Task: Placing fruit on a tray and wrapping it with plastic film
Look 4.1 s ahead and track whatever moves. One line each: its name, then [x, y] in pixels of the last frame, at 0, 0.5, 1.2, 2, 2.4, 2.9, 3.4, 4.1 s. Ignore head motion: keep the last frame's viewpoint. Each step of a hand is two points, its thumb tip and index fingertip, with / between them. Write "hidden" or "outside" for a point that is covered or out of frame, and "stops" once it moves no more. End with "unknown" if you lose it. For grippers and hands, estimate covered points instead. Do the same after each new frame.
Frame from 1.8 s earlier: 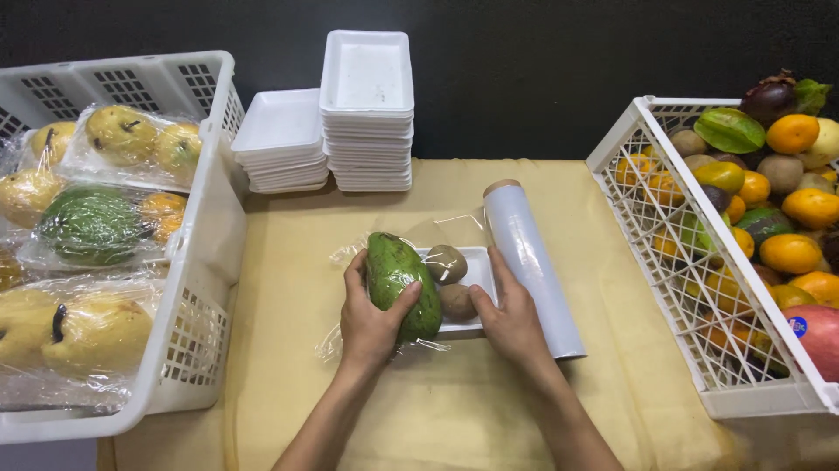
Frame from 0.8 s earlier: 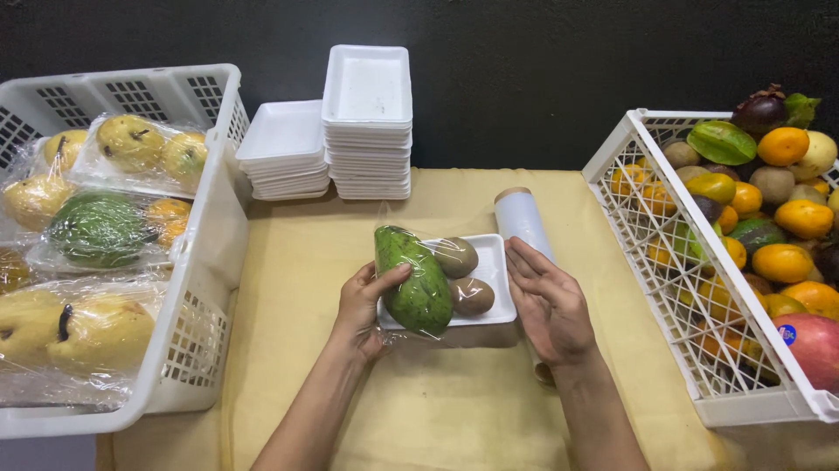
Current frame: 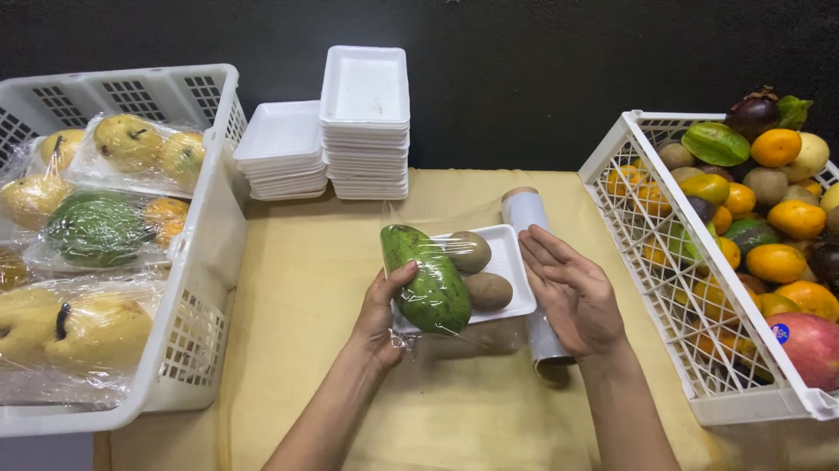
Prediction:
white foam tray with avocado and two kiwis: [458, 277] [477, 277] [456, 255] [422, 230] [436, 245] [438, 248] [435, 246] [432, 211]
roll of plastic film: [539, 279] [547, 280] [504, 287] [481, 269] [488, 290] [494, 293] [482, 293] [461, 289]
left hand: [422, 262]/[419, 259] [434, 265]/[437, 263] [389, 233]/[416, 227] [337, 209]/[372, 193] [364, 229]/[393, 217] [366, 233]/[396, 219] [359, 228]/[389, 213] [336, 185]/[375, 178]
right hand: [543, 276]/[529, 228] [565, 269]/[571, 247] [522, 273]/[514, 271] [508, 267]/[504, 243] [563, 297]/[552, 285] [568, 357]/[519, 348] [552, 349]/[541, 350] [483, 294]/[480, 276]

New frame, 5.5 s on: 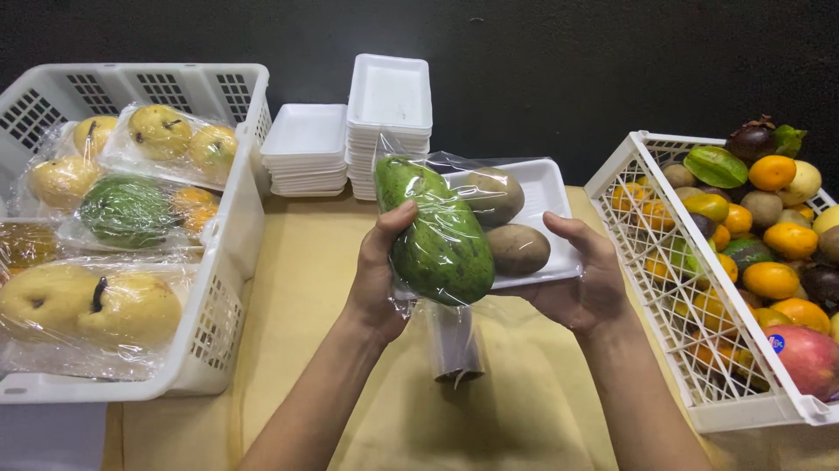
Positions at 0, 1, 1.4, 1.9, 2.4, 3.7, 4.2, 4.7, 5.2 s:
white foam tray with avocado and two kiwis: [477, 229] [476, 229] [533, 241] [517, 285] [506, 296] stops
roll of plastic film: [454, 311] [454, 311] [410, 276] [384, 275] [386, 277] [384, 279] [379, 254] [456, 230] [540, 230]
left hand: [412, 201]/[440, 197] [414, 264]/[413, 253] [416, 268]/[380, 245] [408, 276]/[361, 235] [406, 278]/[367, 241] [406, 277]/[369, 245] [374, 241]/[363, 222] [431, 204]/[439, 208] [498, 239]/[492, 209]
right hand: [553, 211]/[496, 210] [556, 216]/[512, 203] [611, 231]/[573, 213] [564, 271]/[536, 275] [550, 286]/[560, 264] [442, 380]/[435, 378] [433, 366]/[444, 371] [524, 248]/[509, 245] [538, 208]/[534, 237]

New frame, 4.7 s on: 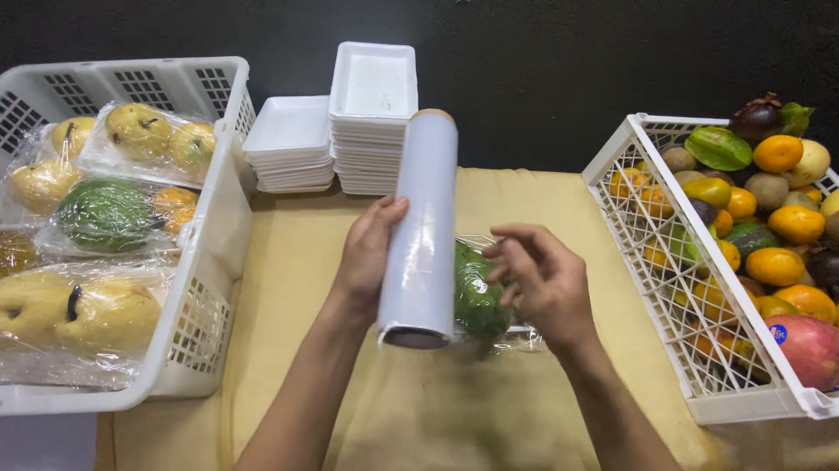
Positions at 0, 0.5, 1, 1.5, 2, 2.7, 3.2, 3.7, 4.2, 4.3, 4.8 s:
white foam tray with avocado and two kiwis: [492, 293] [492, 293] [492, 293] [492, 293] [498, 288] [503, 293] [466, 291] [381, 302] [388, 298] stops
roll of plastic film: [423, 229] [515, 224] [600, 260] [598, 282] [599, 280] [597, 284] [570, 279] [500, 284] [505, 283] [505, 283] [527, 284]
left hand: [405, 201]/[415, 203] [477, 234]/[472, 202] [509, 272]/[493, 234] [507, 278]/[491, 242] [487, 274]/[421, 255] [516, 290]/[447, 258] [453, 279]/[414, 262] [375, 289]/[339, 271] [405, 280]/[386, 231] [444, 286]/[441, 239] [464, 300]/[456, 253]
right hand: [503, 243]/[489, 240] [517, 200]/[515, 230] [587, 246]/[591, 250] [582, 273]/[612, 251] [588, 263]/[613, 249] [590, 268]/[614, 253] [561, 261]/[576, 234] [493, 265]/[500, 236] [503, 280]/[528, 255] [504, 280]/[527, 260] [523, 281]/[534, 249]

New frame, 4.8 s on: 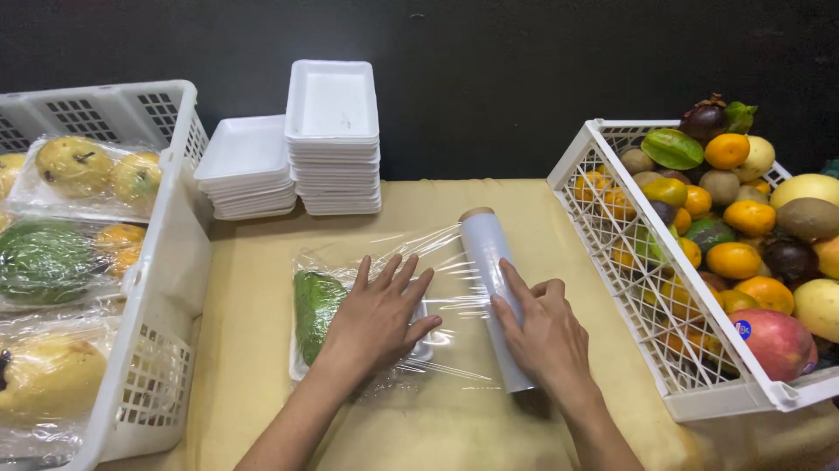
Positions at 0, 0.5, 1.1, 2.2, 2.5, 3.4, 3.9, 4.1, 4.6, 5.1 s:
left hand: [441, 321]/[429, 272] [437, 316]/[431, 267] [465, 291]/[487, 285] [451, 287]/[486, 285] [489, 328]/[490, 314] [460, 382]/[456, 385] [495, 316]/[495, 296] [490, 291]/[494, 283] [477, 263]/[478, 270] [476, 268]/[486, 248]
right hand: [498, 298]/[507, 263] [505, 297]/[501, 269] [515, 297]/[503, 269] [520, 304]/[498, 302] [512, 301]/[497, 279] stops

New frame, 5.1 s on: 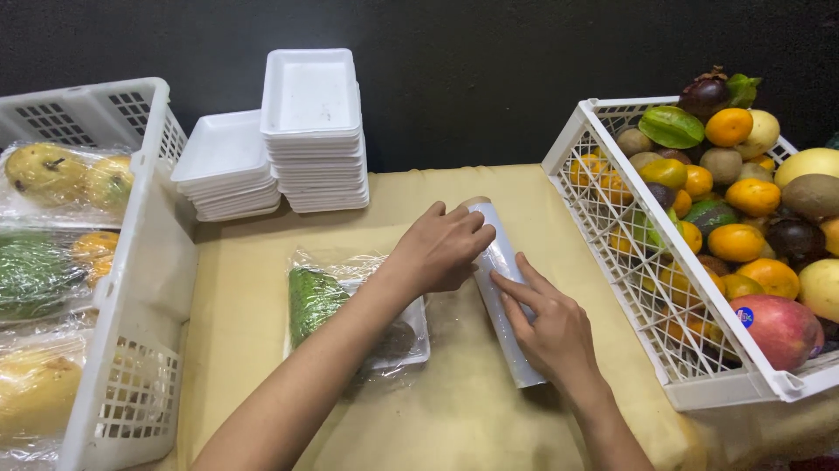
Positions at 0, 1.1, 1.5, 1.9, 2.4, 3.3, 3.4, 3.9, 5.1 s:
white foam tray with avocado and two kiwis: [357, 322] [357, 322] [357, 322] [357, 322] [349, 306] [358, 310] [359, 310] [355, 314] [346, 326]
roll of plastic film: [505, 292] [519, 291] [598, 295] [617, 296] stops
left hand: [467, 263]/[475, 242] [418, 179]/[419, 187] [421, 172]/[420, 171] [429, 176]/[425, 172] [458, 208]/[451, 199] [435, 243]/[423, 241] [434, 240]/[421, 238] [430, 236]/[418, 236] [426, 246]/[418, 249]
right hand: [507, 297]/[490, 274] [531, 291]/[524, 263] [597, 307]/[589, 274] [448, 248]/[455, 224] [474, 282]/[478, 265] [445, 299]/[459, 282] [447, 309]/[464, 284] [442, 335]/[453, 305] [432, 350]/[424, 333]

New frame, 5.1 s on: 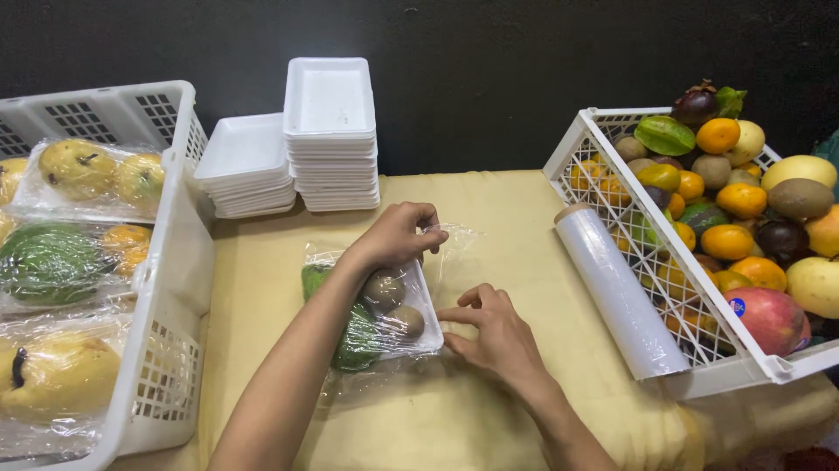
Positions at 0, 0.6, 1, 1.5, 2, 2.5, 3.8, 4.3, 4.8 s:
white foam tray with avocado and two kiwis: [372, 311] [372, 314] [374, 313] [375, 321] [374, 326] [375, 333] [408, 293] [417, 279] [411, 289]
left hand: [444, 239]/[437, 242] [434, 240]/[431, 245] [442, 245]/[436, 246] [346, 246]/[341, 236] [338, 263]/[334, 268] [339, 273]/[358, 253] [284, 269]/[318, 267] [347, 253]/[357, 283] [359, 272]/[352, 237]
right hand: [450, 338]/[442, 322] [407, 316]/[426, 267] [405, 311]/[430, 262] [406, 317]/[419, 271] [401, 279]/[417, 280] [419, 283]/[430, 278] [452, 260]/[445, 255] [478, 263]/[473, 257] [478, 266]/[468, 262]

